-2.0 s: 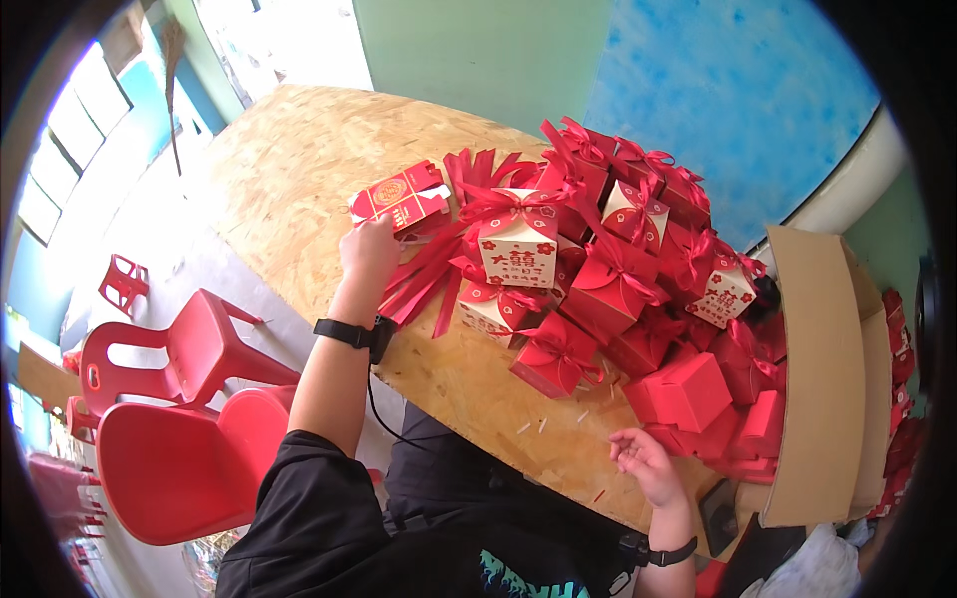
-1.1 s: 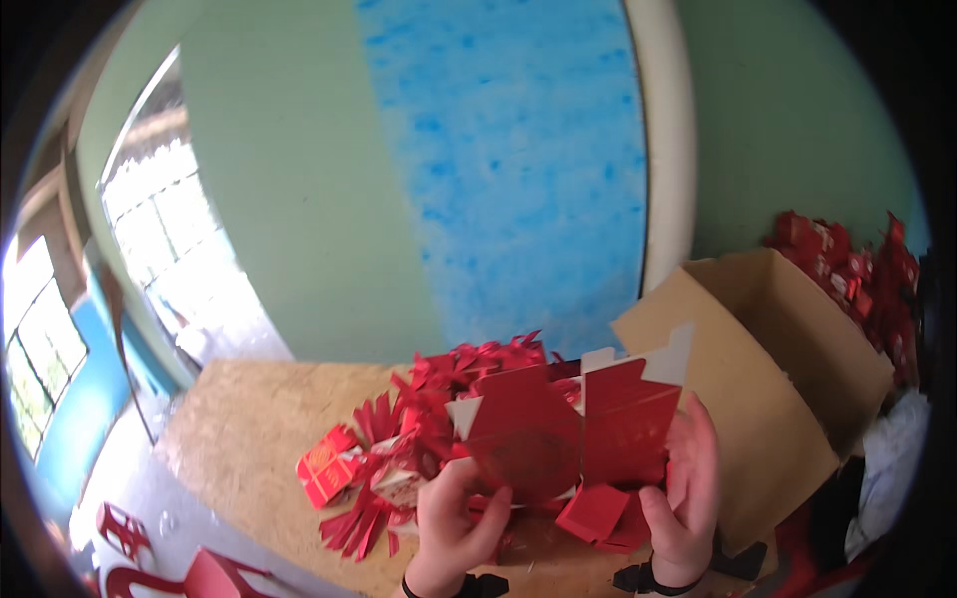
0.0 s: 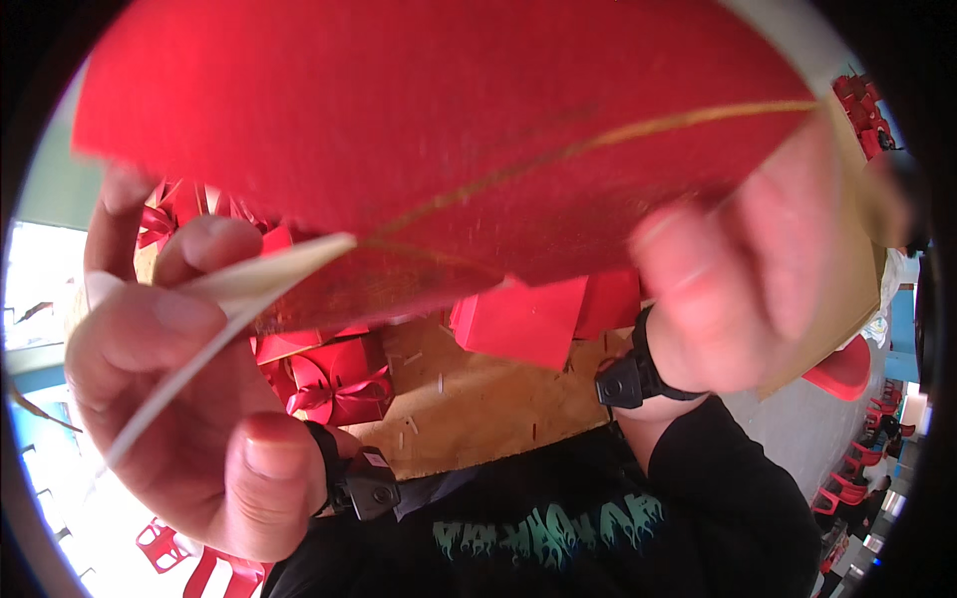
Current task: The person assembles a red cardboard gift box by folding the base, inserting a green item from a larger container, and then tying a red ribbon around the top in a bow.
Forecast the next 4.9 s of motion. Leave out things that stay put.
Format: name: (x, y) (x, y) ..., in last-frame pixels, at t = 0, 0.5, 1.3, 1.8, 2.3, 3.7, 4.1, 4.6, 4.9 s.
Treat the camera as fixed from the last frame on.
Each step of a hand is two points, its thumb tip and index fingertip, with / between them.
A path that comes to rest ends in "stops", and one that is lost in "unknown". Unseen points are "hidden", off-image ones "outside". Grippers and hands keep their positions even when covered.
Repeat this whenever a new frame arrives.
red cardboard gift box: (434, 164) (501, 336) (516, 371) (512, 378) (531, 253) (466, 201) (458, 190) (462, 194) (443, 219)
left hand: (222, 431)/(149, 260) (407, 385)/(350, 340) (489, 414)/(455, 419) unknown
right hand: (688, 235)/(696, 41) (586, 294)/(660, 118) (646, 260)/(717, 92) (508, 504)/(444, 195) (695, 370)/(660, 167) (690, 218)/(641, 90) (698, 237)/(646, 101) (728, 265)/(655, 102) (743, 219)/(662, 103)

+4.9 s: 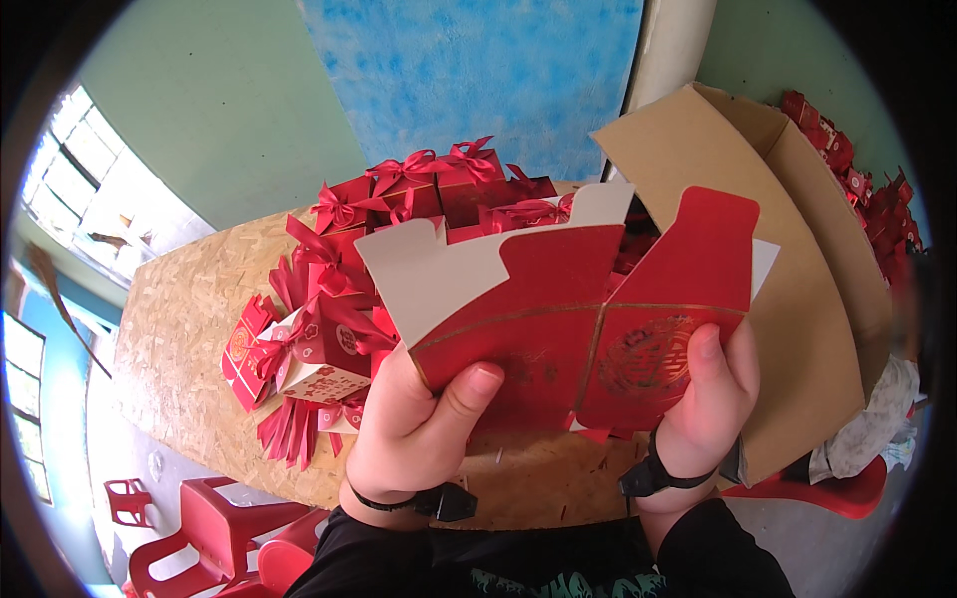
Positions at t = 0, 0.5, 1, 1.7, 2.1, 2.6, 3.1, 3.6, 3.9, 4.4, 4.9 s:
red cardboard gift box: (576, 321) (577, 304) (564, 324) (632, 389) (599, 436) (569, 437) (570, 433) (573, 439) (576, 441) (572, 437) (566, 449)
left hand: (503, 401)/(499, 318) (517, 362)/(399, 234) (580, 455)/(394, 224) (596, 461)/(558, 310) (554, 466)/(580, 446) (543, 503)/(574, 507) (529, 491)/(563, 498) (529, 519)/(558, 536) (516, 504)/(550, 509) (533, 504)/(550, 514) (540, 501)/(586, 485)
right hand: (708, 335)/(682, 275) (701, 333)/(679, 266) (670, 401)/(654, 272) (723, 331)/(678, 215) (767, 449)/(637, 348) (636, 533)/(588, 409) (620, 502)/(586, 400) (630, 493)/(595, 386) (643, 484)/(591, 377) (615, 443)/(601, 385) (616, 441)/(623, 399)

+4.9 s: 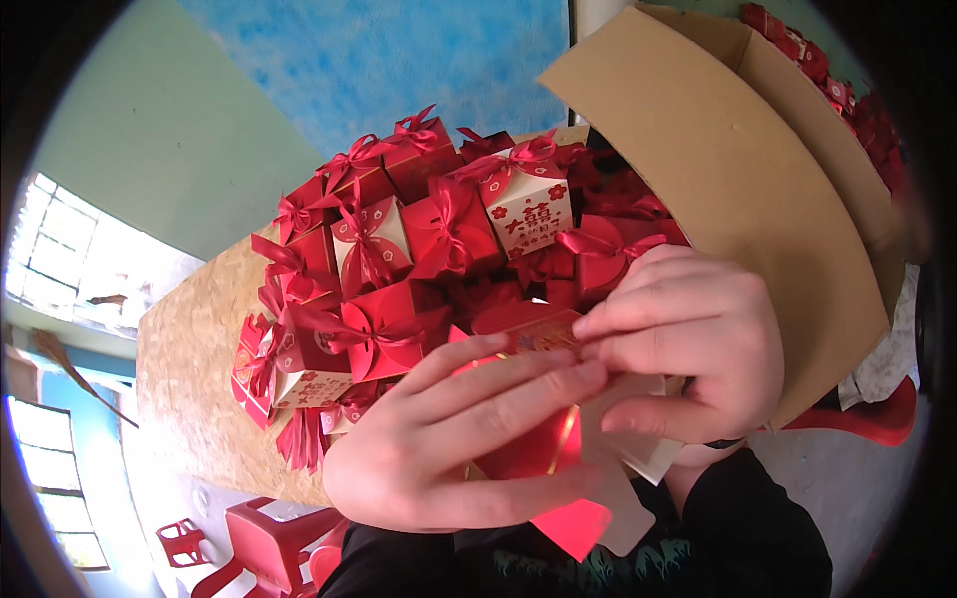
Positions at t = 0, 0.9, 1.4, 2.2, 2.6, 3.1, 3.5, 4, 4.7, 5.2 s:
red cardboard gift box: (546, 422) (568, 447) (536, 451) (493, 355) (474, 351) (476, 376) (478, 348) (513, 370) (520, 361) (515, 359)
left hand: (530, 480)/(570, 461) (543, 514)/(560, 419) (512, 513)/(500, 430) (384, 508)/(391, 266) (357, 497)/(353, 266) (358, 526)/(349, 284) (402, 510)/(328, 279) (522, 529)/(488, 358) (538, 515)/(456, 384) (535, 501)/(453, 388)
right hand: (604, 405)/(602, 357) (606, 441)/(593, 343) (804, 343)/(717, 300) (539, 496)/(558, 435) (586, 443)/(593, 383) (585, 415)/(569, 403) (590, 443)/(589, 306) (590, 393)/(529, 293) (572, 374)/(548, 325) (572, 524)/(564, 362)

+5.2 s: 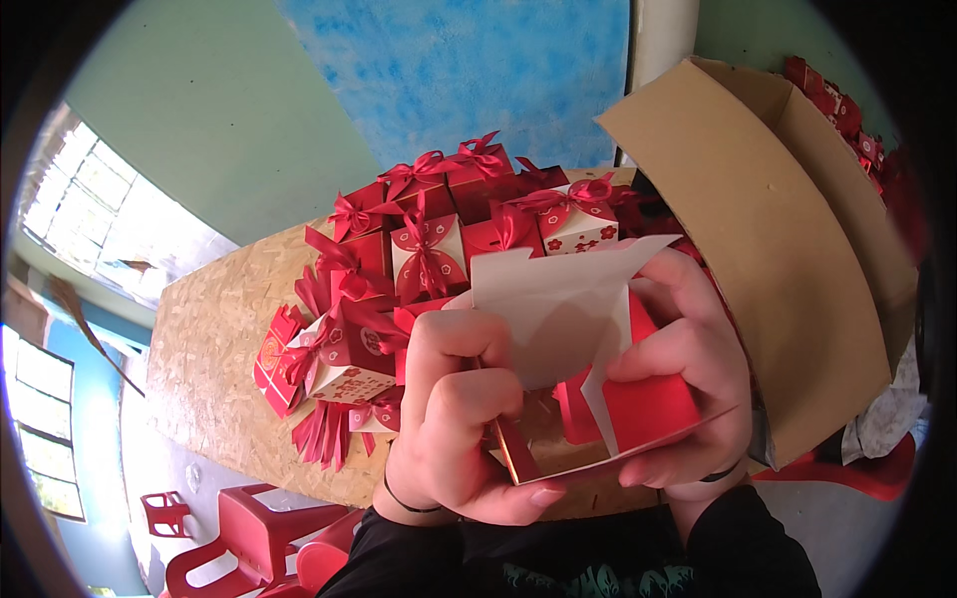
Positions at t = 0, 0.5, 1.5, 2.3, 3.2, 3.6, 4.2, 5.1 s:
red cardboard gift box: (576, 374) (596, 364) (592, 343) (570, 352) (565, 340) (569, 340) (559, 351) (557, 364)
left hand: (577, 501)/(520, 393) (571, 447)/(548, 346) (597, 435)/(578, 363) (590, 453)/(567, 401) (580, 441)/(569, 402) (591, 432)/(545, 326) (522, 413)/(532, 397) (555, 387)/(526, 335)
right hand: (608, 522)/(613, 382) (596, 494)/(632, 384) (583, 466)/(640, 283) (590, 473)/(585, 403) (592, 456)/(597, 404) (580, 449)/(619, 323) (572, 385)/(595, 328) (563, 384)/(616, 298)

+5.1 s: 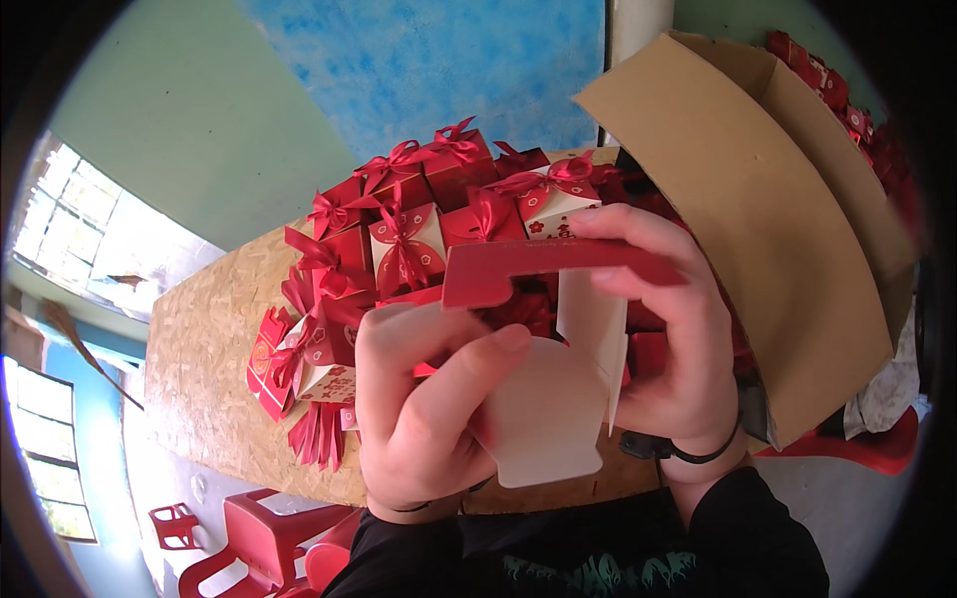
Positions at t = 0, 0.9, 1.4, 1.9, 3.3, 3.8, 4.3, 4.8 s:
red cardboard gift box: (538, 351) (521, 356) (535, 356) (547, 359) (559, 331) (541, 341) (532, 351) (537, 353)
left hand: (541, 375)/(500, 323) (526, 380)/(421, 314) (528, 393)/(437, 344) (555, 374)/(468, 346) (575, 420)/(537, 337) (574, 376)/(461, 275) (562, 361)/(484, 328) (564, 377)/(505, 360)
right hand: (549, 372)/(596, 278) (556, 408)/(606, 331) (556, 407)/(634, 328) (560, 426)/(656, 324) (646, 421)/(580, 201) (651, 486)/(587, 262) (568, 395)/(637, 366) (564, 424)/(592, 371)

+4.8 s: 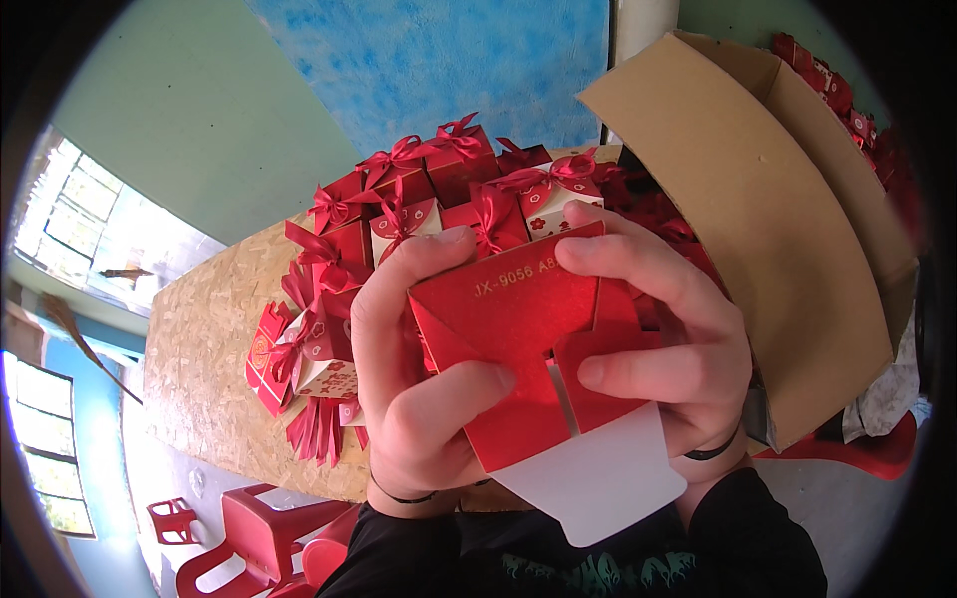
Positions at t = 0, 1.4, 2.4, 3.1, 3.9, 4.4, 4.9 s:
red cardboard gift box: (538, 351) (550, 361) (497, 496) (494, 526) (526, 501) (394, 382) (439, 360)
left hand: (566, 376)/(506, 357) (590, 510)/(435, 380) (530, 590)/(290, 542) (531, 582)/(363, 568) (547, 559)/(464, 541) (533, 477)/(213, 322) (549, 449)/(311, 276)
right hand: (565, 423)/(594, 370) (604, 462)/(632, 438) (860, 458)/(815, 450) (830, 577)/(833, 514) (790, 57)/(798, 58) (789, 173)/(787, 170) (794, 196)/(793, 195)

